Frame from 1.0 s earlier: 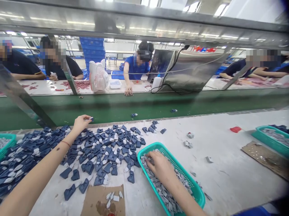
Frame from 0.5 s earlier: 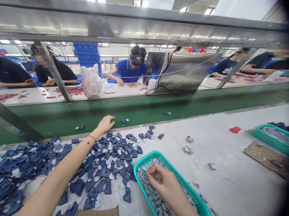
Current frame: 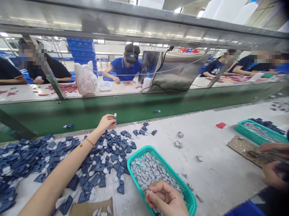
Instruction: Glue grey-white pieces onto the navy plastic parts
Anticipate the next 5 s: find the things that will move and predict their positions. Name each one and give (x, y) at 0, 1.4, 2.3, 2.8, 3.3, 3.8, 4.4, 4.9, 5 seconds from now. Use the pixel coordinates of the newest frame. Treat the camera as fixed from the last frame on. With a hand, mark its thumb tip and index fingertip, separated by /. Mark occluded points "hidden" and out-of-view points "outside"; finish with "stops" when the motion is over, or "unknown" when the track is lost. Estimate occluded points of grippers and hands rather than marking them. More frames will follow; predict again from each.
navy plastic part with white tip: (115, 118) outside outside outside outside outside outside outside outside
left hand: (118, 118)/(117, 116) outside outside outside outside outside outside outside outside
right hand: (147, 191)/(152, 194) outside outside outside outside outside outside outside outside

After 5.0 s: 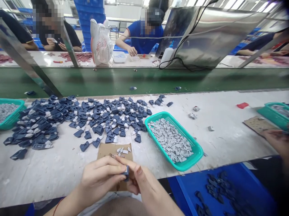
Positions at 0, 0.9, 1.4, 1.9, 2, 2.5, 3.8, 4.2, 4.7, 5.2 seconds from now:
navy plastic part with white tip: (126, 173) (92, 91) (80, 94) stops
navy plastic part with white tip: (133, 88) (133, 88) (127, 75) (119, 70) (109, 91) (96, 164) (109, 177) (108, 178) (108, 180) (110, 179)
small grey-white piece: hidden hidden hidden (160, 124) (159, 126) (124, 167) (113, 177) (112, 176) (114, 177) (120, 174)
left hand: (122, 172)/(127, 170) (99, 88)/(97, 86) (125, 87)/(124, 85) (117, 98)/(113, 94) (113, 110)/(111, 104) (99, 164)/(99, 160) (109, 179)/(108, 179) (108, 181)/(108, 178) (111, 178)/(109, 177) (115, 176)/(116, 173)
right hand: (136, 157)/(117, 156) (159, 124)/(155, 125) (158, 123)/(153, 124) (160, 122)/(159, 125) (160, 124)/(159, 126) (123, 163)/(128, 167) (113, 173)/(118, 175) (111, 172)/(116, 174) (112, 166)/(107, 167) (120, 159)/(108, 160)

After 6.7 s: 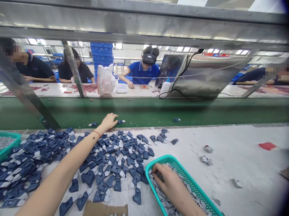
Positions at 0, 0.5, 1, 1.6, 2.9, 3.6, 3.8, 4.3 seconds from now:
navy plastic part with white tip: (121, 122) (113, 123) outside outside outside outside outside outside
small grey-white piece: hidden hidden (152, 181) outside outside outside outside outside
left hand: (117, 120)/(116, 117) (116, 124)/(115, 123) (102, 212)/(101, 213) outside outside outside outside outside
right hand: (155, 171)/(154, 176) (154, 173)/(153, 174) (153, 184)/(149, 177) outside outside outside outside outside

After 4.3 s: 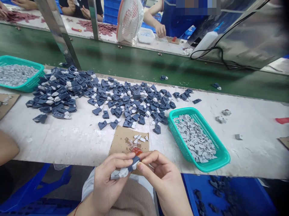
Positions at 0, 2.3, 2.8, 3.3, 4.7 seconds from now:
navy plastic part with white tip: (130, 166) (133, 59) (64, 47) stops
navy plastic part with white tip: (164, 77) (164, 77) (155, 45) (127, 80) (128, 152)
small grey-white piece: hidden hidden hidden (151, 149) (144, 151)
left hand: (131, 167)/(133, 165) (133, 68)/(132, 64) (141, 69)/(141, 67) (130, 82)/(129, 78) (129, 150)/(132, 147)
right hand: (137, 162)/(144, 166) (184, 119)/(179, 119) unknown

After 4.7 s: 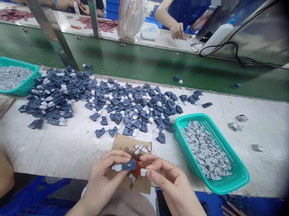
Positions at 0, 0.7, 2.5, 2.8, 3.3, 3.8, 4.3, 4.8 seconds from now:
navy plastic part with white tip: (126, 166) (127, 175) (117, 80) (116, 67) (102, 69) stops
navy plastic part with white tip: (178, 79) (178, 79) (178, 79) (178, 79) (178, 79) (161, 52) (123, 144) (116, 167)
small grey-white piece: (144, 172) (133, 175) hidden hidden hidden hidden hidden hidden
small grey-white piece: hidden hidden hidden hidden hidden hidden (177, 156) (145, 172)
left hand: (127, 166)/(131, 163) (127, 172)/(134, 170) (121, 81)/(122, 81) (118, 68)/(116, 66) (143, 73)/(144, 68) (145, 66)/(143, 68) (124, 143)/(121, 136) (117, 166)/(118, 161)
right hand: (148, 168)/(149, 173) (136, 171)/(141, 175) (215, 142)/(202, 136) (197, 130)/(188, 127) (188, 127)/(184, 133) (190, 128)/(182, 127) (178, 158)/(172, 153) (150, 175)/(142, 172)

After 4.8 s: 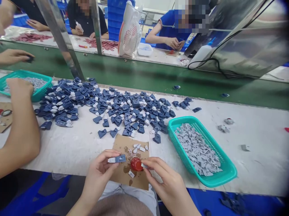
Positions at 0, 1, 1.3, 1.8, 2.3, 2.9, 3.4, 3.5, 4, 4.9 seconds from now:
navy plastic part with white tip: (118, 159) (127, 162) (130, 164) (128, 166) (130, 169) (129, 168) (138, 166) (140, 165) (115, 90) (101, 80)
navy plastic part with white tip: (177, 87) (177, 87) (177, 87) (177, 87) (177, 87) (177, 87) (177, 87) (177, 87) (177, 87) (135, 76)
small grey-white piece: (143, 165) (144, 165) (139, 165) (135, 167) (135, 170) (131, 166) hidden hidden hidden hidden
left hand: (118, 159)/(119, 156) (127, 164)/(127, 159) (132, 166)/(132, 161) (131, 169)/(132, 163) (134, 171)/(132, 164) (132, 170)/(135, 161) (133, 166)/(146, 159) (136, 164)/(148, 158) (120, 88)/(118, 88) (133, 78)/(132, 76)
right hand: (147, 168)/(140, 165) (147, 165)/(141, 165) (141, 167)/(136, 165) (136, 167)/(130, 166) (139, 158)/(129, 158) (143, 152)/(124, 153) (143, 154)/(126, 150) (148, 154)/(127, 148) (185, 128)/(179, 128) (181, 147)/(177, 148)

